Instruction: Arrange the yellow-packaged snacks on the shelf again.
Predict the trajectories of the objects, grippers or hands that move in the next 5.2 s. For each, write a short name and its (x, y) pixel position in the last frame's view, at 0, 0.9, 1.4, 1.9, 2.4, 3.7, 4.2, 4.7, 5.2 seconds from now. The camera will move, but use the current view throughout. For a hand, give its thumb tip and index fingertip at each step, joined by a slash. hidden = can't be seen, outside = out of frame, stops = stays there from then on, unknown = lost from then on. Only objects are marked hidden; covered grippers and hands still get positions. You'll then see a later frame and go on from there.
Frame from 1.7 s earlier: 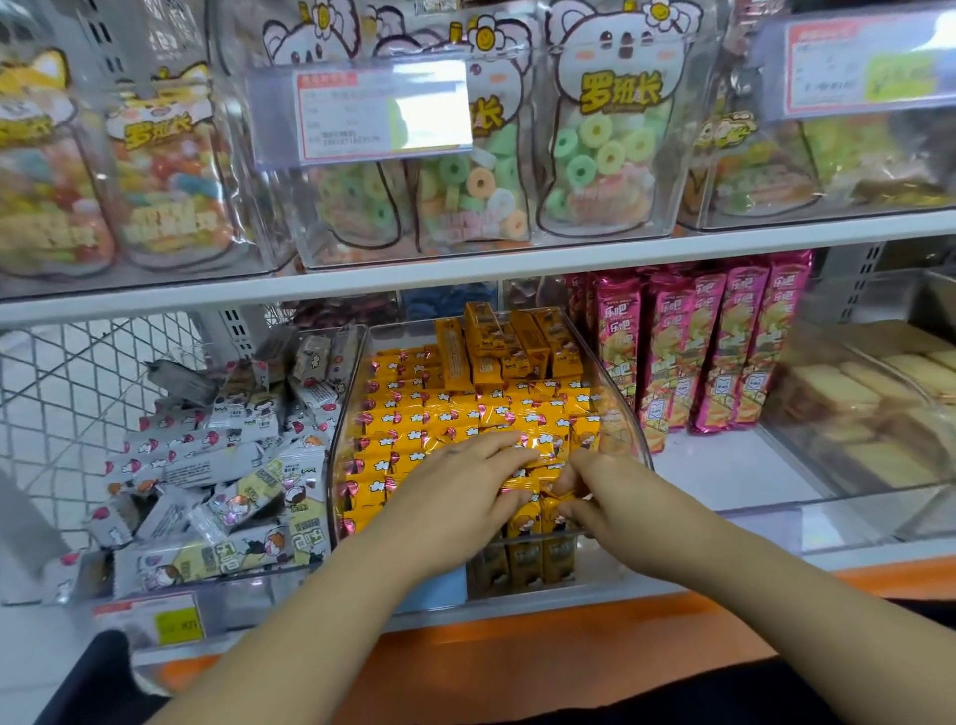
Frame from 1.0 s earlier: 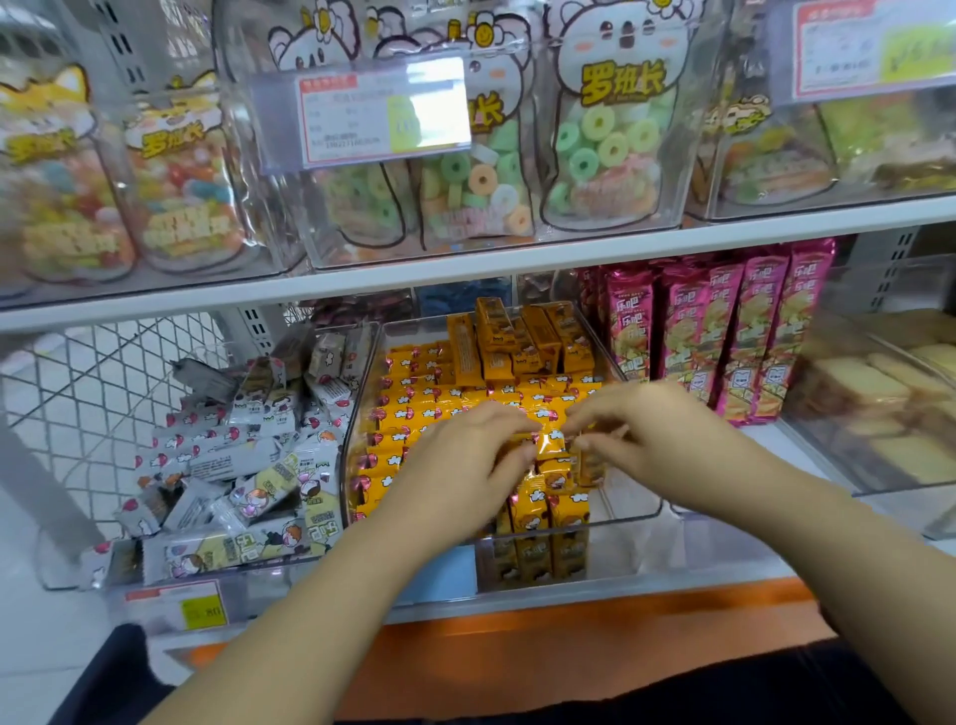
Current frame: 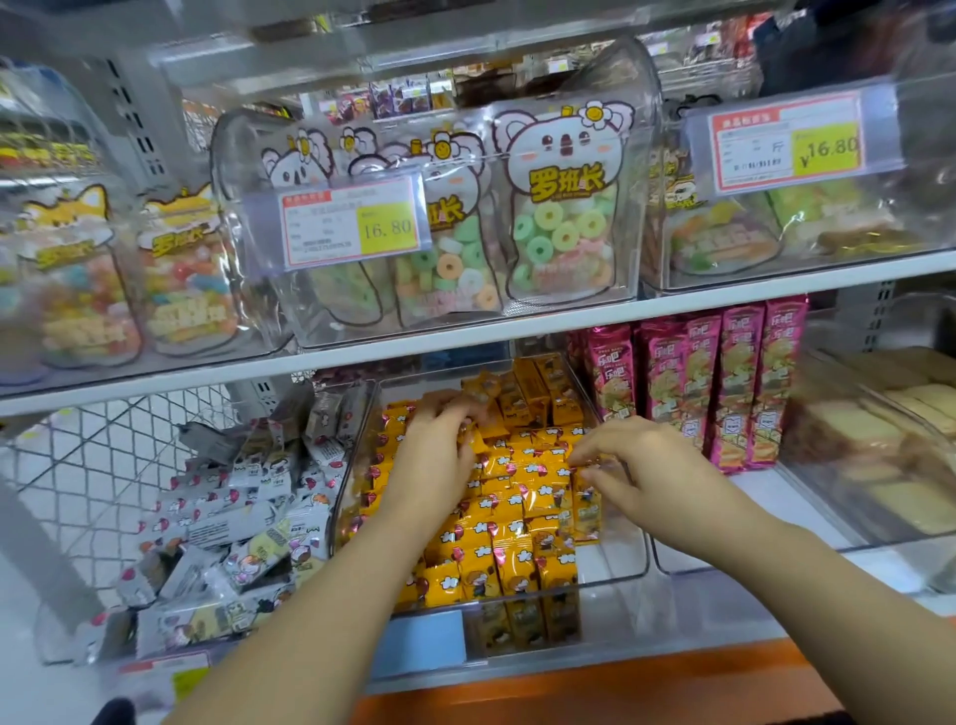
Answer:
yellow snack bar: (484, 407) (579, 430) (603, 417) (589, 466) (566, 495) hidden hidden hidden hidden
yellow snack bar: (472, 435) (481, 432) (448, 416) (450, 466) (450, 477) (585, 436) (583, 453) (593, 488) (587, 508)
left hand: (469, 435)/(489, 412) (484, 440)/(491, 409) (452, 433)/(446, 416) (451, 467)/(444, 437) (445, 467)/(435, 437) (585, 491)/(572, 468) (557, 477)/(554, 480) (549, 477)/(553, 475) (560, 476)/(562, 476)
right hand: (576, 464)/(559, 454) (582, 454)/(581, 414) (606, 417)/(598, 390) (584, 467)/(569, 413) (555, 504)/(548, 466) (578, 446)/(573, 397) (576, 448)/(550, 392) (582, 451)/(565, 429) (593, 470)/(588, 467)

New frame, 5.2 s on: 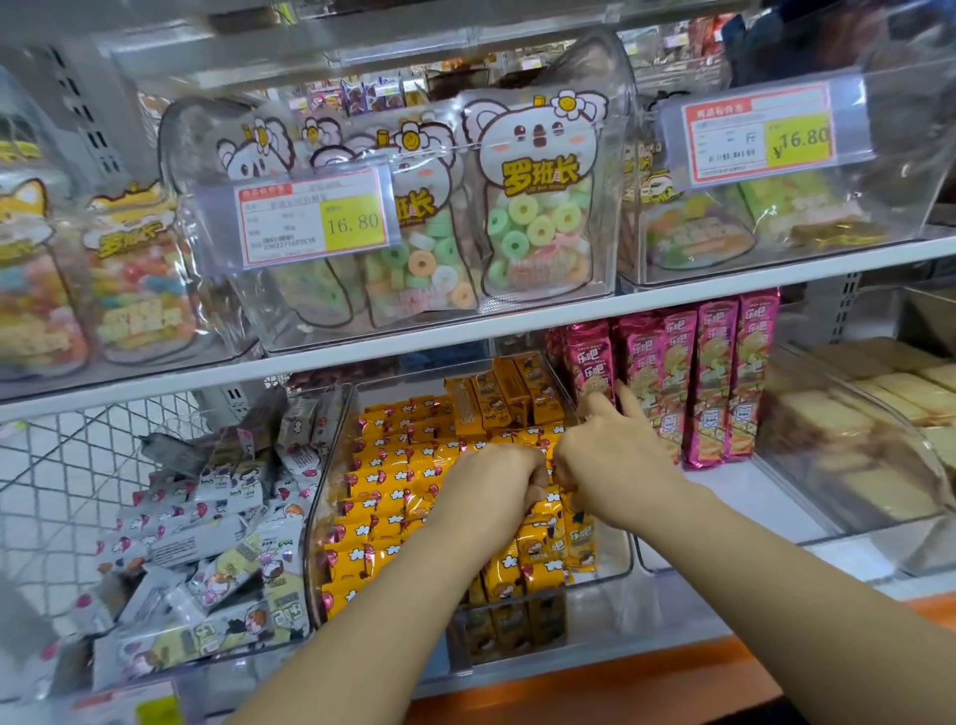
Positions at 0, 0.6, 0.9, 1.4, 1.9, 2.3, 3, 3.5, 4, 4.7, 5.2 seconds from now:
yellow snack bar: (465, 407) (465, 407) (465, 407) (464, 393) (511, 424) (500, 465) (489, 462) (512, 448) (543, 482) (554, 507) (558, 516)
yellow snack bar: (490, 401) (490, 401) (490, 401) (496, 405) (569, 427) (582, 480) (598, 434) (598, 431) (600, 425) (589, 522) (589, 543)
left hand: (543, 477)/(545, 476) (492, 428)/(490, 392) (509, 429)/(511, 389) (503, 467)/(511, 437) (498, 489)/(526, 462) (494, 440)/(496, 432) (488, 453)/(476, 422) (524, 429)/(497, 402) (559, 472)/(538, 438) (582, 511)/(561, 475) (589, 531)/(561, 481)
right hand: (576, 469)/(570, 466) (548, 443)/(543, 427) (547, 429)/(536, 417) (550, 407)/(542, 374) (566, 404)/(576, 344) (562, 476)/(539, 417) (585, 432)/(563, 368) (580, 435)/(558, 372) (580, 426)/(564, 372) (577, 489)/(544, 452) (591, 496)/(576, 483)

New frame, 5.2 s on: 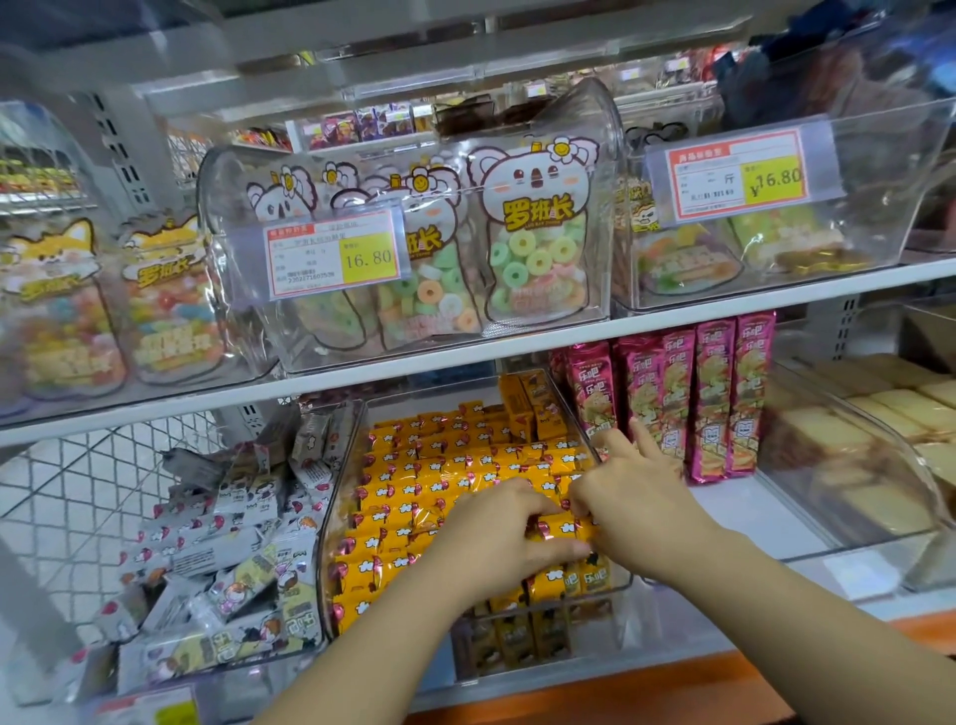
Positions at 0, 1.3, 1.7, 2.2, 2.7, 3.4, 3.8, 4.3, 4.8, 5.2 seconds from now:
yellow snack bar: (517, 404) (523, 387) (523, 382) (526, 440) (491, 446) (470, 484) (452, 509) (502, 515) (545, 455) (576, 494)
yellow snack bar: (544, 404) (544, 404) (550, 399) (546, 483) (549, 460) (589, 564) (587, 589) (598, 592) stops
left hand: (591, 544)/(564, 495) (562, 429)/(542, 386) (568, 415)/(553, 385) (563, 527)/(561, 478) (520, 514)/(541, 488) (482, 507)/(478, 458) (458, 497)/(455, 474) (468, 463)/(486, 497) (528, 460)/(532, 455) (553, 579)/(546, 544)
right hand: (592, 510)/(578, 497) (596, 438)/(582, 431) (586, 435)/(573, 429) (562, 455)/(554, 422) (553, 440)/(552, 405) (575, 564)/(559, 539) (582, 556)/(574, 547) (527, 528)/(511, 450) (540, 488)/(540, 438) (566, 490)/(565, 434)

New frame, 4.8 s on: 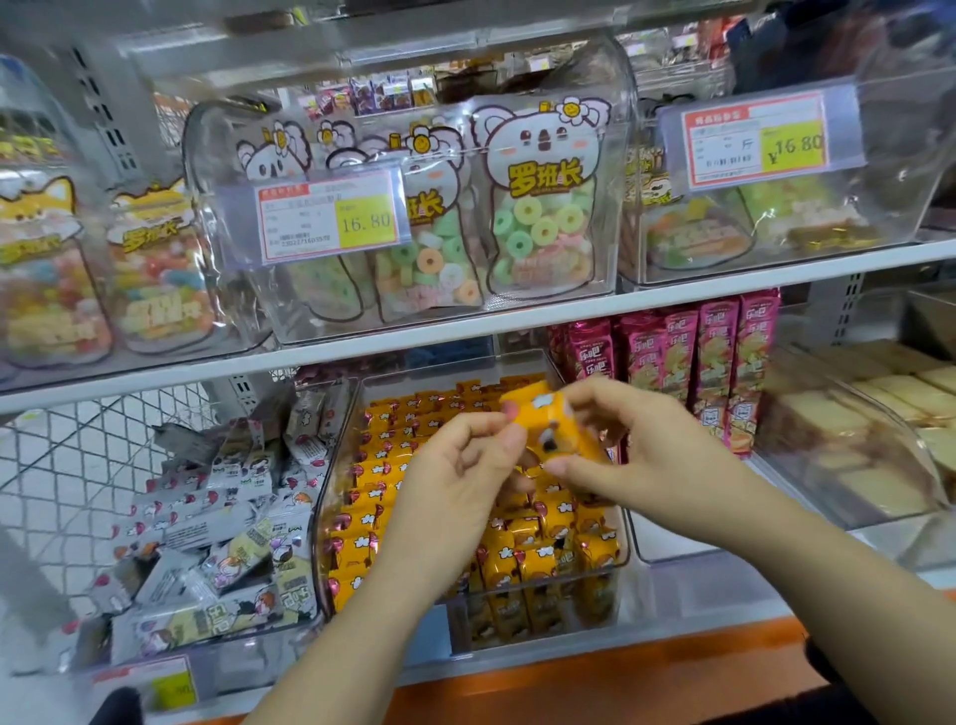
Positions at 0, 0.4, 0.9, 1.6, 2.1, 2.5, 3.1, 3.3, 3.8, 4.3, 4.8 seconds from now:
yellow snack bar: (550, 426) (578, 465) (570, 503) (560, 535) (569, 554) hidden hidden hidden hidden hidden hidden
left hand: (529, 436)/(531, 431) (549, 557)/(543, 522) (542, 558)/(535, 538) (527, 540)/(526, 542) (528, 532)/(525, 534) (532, 536)/(527, 544) (572, 528)/(575, 482) (575, 531)/(577, 500) (533, 527)/(535, 478) (475, 543)/(487, 489) (463, 537)/(475, 480)
right hand: (540, 465)/(541, 414) (565, 468)/(565, 411) (550, 511)/(530, 450) (537, 541)/(509, 478) (555, 516)/(557, 515) (590, 526)/(575, 546) (583, 518)/(566, 491) (585, 516)/(589, 510) (556, 521)/(542, 499) (513, 586)/(504, 513) (483, 544)/(503, 533)

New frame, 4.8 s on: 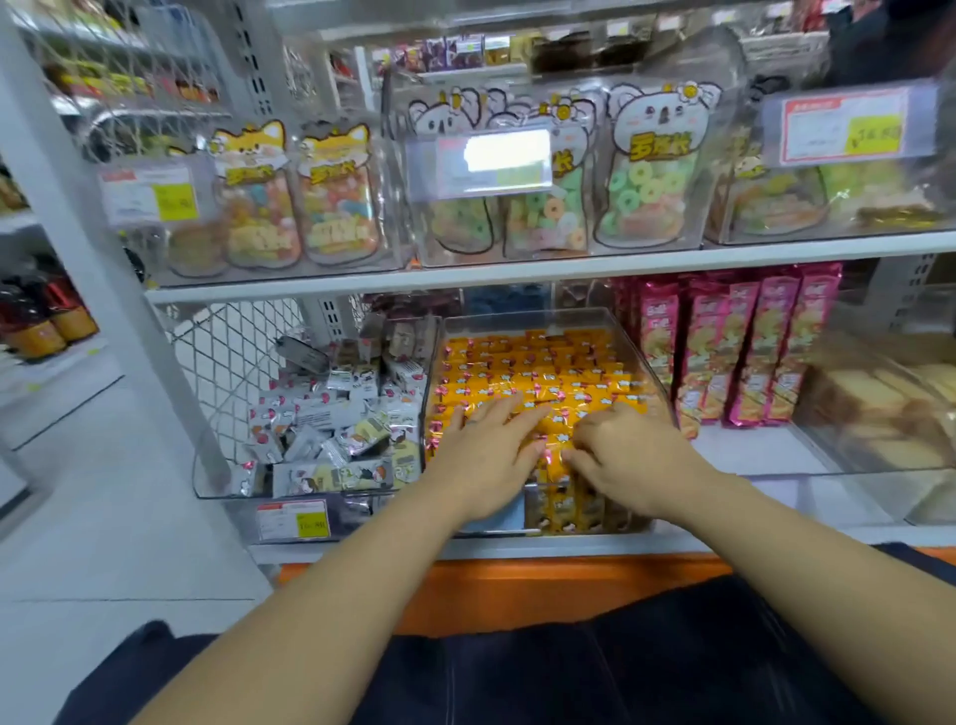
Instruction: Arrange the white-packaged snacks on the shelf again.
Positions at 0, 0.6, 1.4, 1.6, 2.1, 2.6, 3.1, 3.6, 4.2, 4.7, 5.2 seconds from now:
white and pale yellow snack packet: (363, 433) (363, 433) (242, 376) (252, 378) (240, 374) (229, 371) (229, 371) (229, 371) (229, 371) hidden hidden
white snack packet: hidden hidden hidden (302, 416) (302, 416) (293, 417) (280, 401) (268, 355) (228, 356) hidden hidden
white snack packet: hidden hidden hidden hidden hidden (225, 475) (225, 475) (212, 464) (149, 414) (195, 358) (225, 331)
bunch of white snack packets: hidden hidden (330, 477) (330, 477) (330, 477) (330, 477) (330, 477) (330, 477) (300, 468) (325, 393) (344, 333)
left hand: (544, 437)/(552, 399) (368, 447)/(365, 398) (241, 386)/(236, 374) (256, 397)/(243, 375) (254, 402)/(261, 375) (251, 419)/(274, 382) (266, 492)/(294, 407) (263, 483)/(288, 423) (229, 439)/(227, 394) (251, 402)/(259, 365) (263, 414)/(284, 362)
right hand: (559, 445)/(570, 445) (378, 443)/(368, 392) (310, 382)/(323, 368) (300, 388)/(302, 373) (300, 375)/(318, 368) (329, 406)/(329, 375) (312, 407)/(315, 371) (309, 365)/(314, 350) (265, 482)/(270, 441) (312, 402)/(323, 371) (317, 338)/(346, 322)

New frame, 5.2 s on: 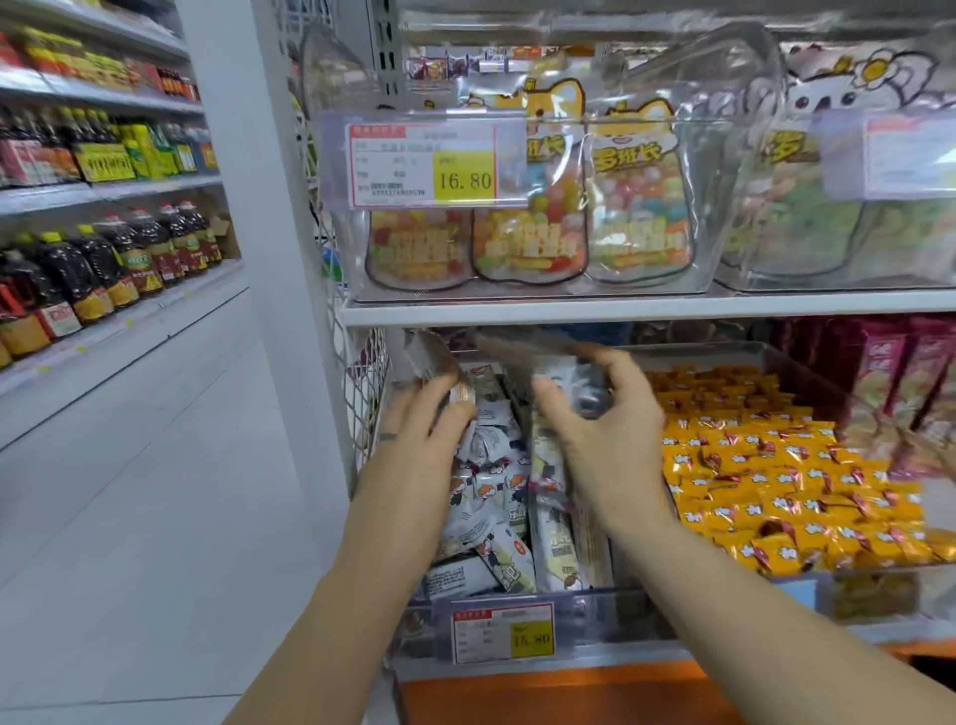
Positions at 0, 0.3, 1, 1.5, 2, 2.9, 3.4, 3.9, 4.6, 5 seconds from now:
white snack packet: (439, 368) (412, 377) stops
bunch of white snack packets: (547, 371) (469, 367) stops
white and pale yellow snack packet: hidden hidden (508, 540) (497, 537) (567, 456) (596, 391) (594, 384) stops
white and pale yellow snack packet: (508, 558) (508, 558) (508, 558) (508, 558) (508, 558) (508, 558) (508, 558) (448, 537) (501, 508) (441, 521)
left hand: (424, 475)/(467, 408) (431, 475)/(464, 392) (440, 446)/(462, 372) (442, 456)/(471, 373) (458, 468)/(479, 430) (468, 473)/(486, 450) (468, 508)/(506, 490) (410, 511)/(447, 489) (471, 475)/(469, 439) (430, 500)/(457, 446)
right hand: (535, 378)/(562, 357) (469, 410)/(488, 342) (506, 456)/(520, 398) (509, 512)/(514, 501) (576, 441)/(582, 401) (604, 408)/(598, 377) (529, 521)/(507, 491) (454, 526)/(448, 486) (550, 550)/(536, 521) (478, 559)/(458, 506)

